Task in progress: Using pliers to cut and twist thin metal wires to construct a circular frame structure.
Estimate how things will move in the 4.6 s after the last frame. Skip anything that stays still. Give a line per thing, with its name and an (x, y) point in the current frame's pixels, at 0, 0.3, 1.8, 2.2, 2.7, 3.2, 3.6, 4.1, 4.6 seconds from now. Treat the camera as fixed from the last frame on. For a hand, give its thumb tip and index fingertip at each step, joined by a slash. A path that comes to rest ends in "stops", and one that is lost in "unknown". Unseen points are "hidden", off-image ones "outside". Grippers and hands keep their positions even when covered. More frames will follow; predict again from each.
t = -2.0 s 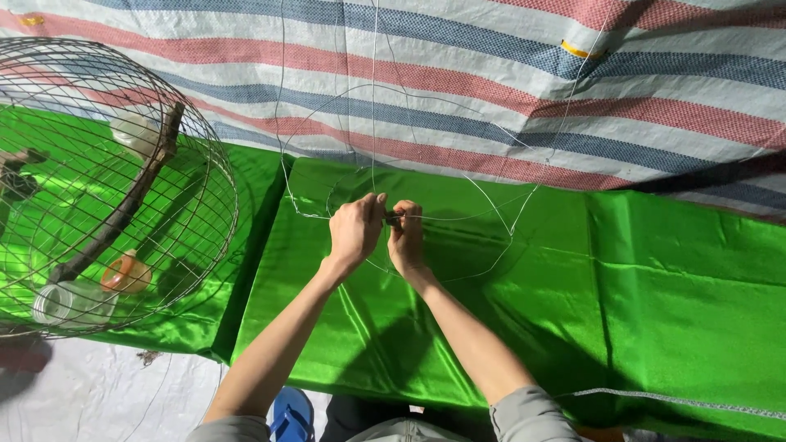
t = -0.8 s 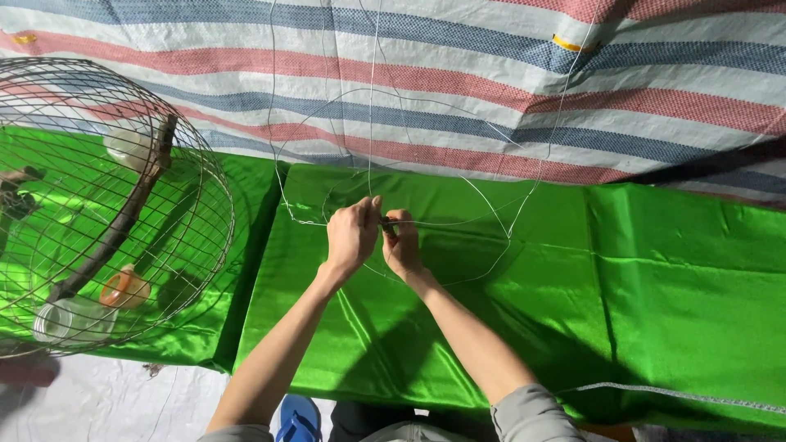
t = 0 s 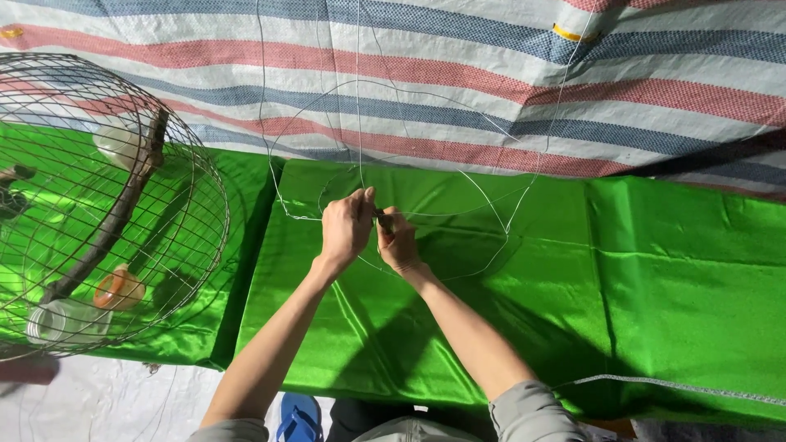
red-handled pliers: (386, 222) (382, 222) (383, 221) (383, 219) (383, 220) (382, 223) (382, 222) (408, 216) (431, 286)
left hand: (372, 192)/(366, 218) (366, 190)/(363, 217) (363, 199)/(367, 222) (363, 199)/(370, 222) (365, 200)/(372, 220) (366, 200)/(369, 222) (365, 201)/(368, 223) (363, 206)/(361, 225) (379, 223)/(366, 215)
right hand: (377, 217)/(379, 223) (376, 218)/(378, 225) (379, 220)/(384, 204) (376, 219)/(380, 205) (376, 218)/(376, 210) (371, 218)/(370, 213) (374, 217)/(374, 213) (425, 230)/(410, 198) (457, 298)/(436, 273)

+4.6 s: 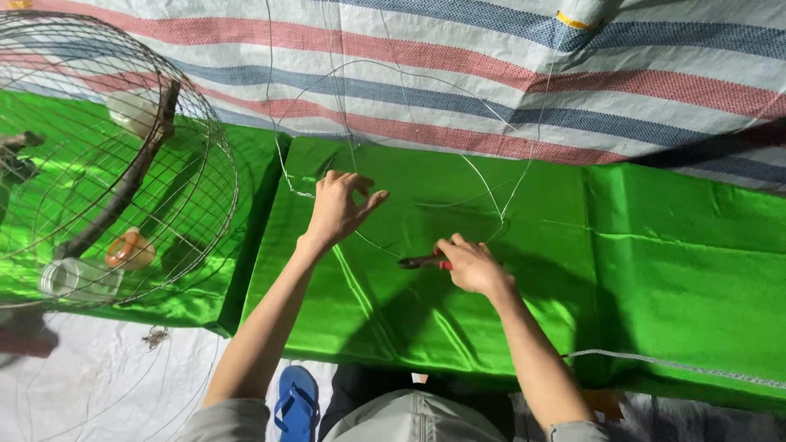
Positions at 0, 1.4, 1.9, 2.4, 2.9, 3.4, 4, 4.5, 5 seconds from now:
red-handled pliers: (432, 260) (444, 275) (444, 275) (444, 275) (444, 275) (444, 275) (444, 275) (444, 284) (438, 284)
thin circular wire frame: (395, 160) (379, 165) (379, 165) (379, 165) (392, 163) (389, 166) (389, 165) (390, 173) (385, 172)
right hand: (458, 272)/(437, 249) (435, 139)/(423, 137) (509, 161)/(502, 157) (536, 119)/(546, 93) (510, 150)/(546, 119) (503, 158)/(528, 126) (551, 166)/(547, 164) (472, 282)/(451, 253) (471, 280)/(447, 255)

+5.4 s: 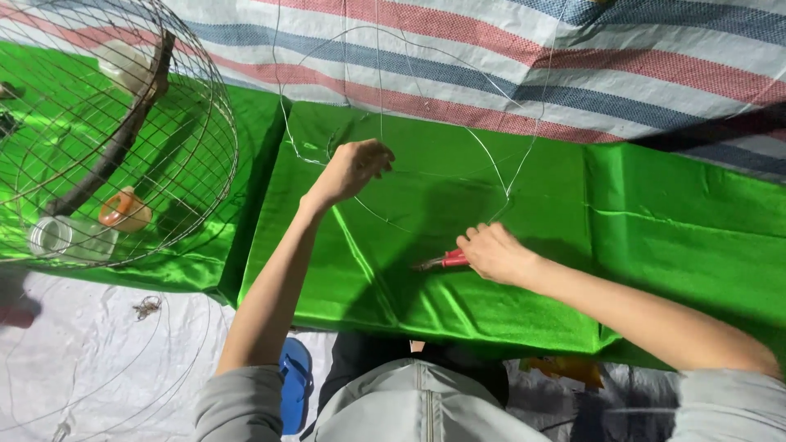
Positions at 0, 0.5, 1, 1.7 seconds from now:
red-handled pliers: (452, 259) (507, 181) (453, 159) (430, 155)
right hand: (473, 263)/(470, 245) (545, 194)/(526, 174) (471, 167)/(468, 133) (438, 166)/(445, 120)

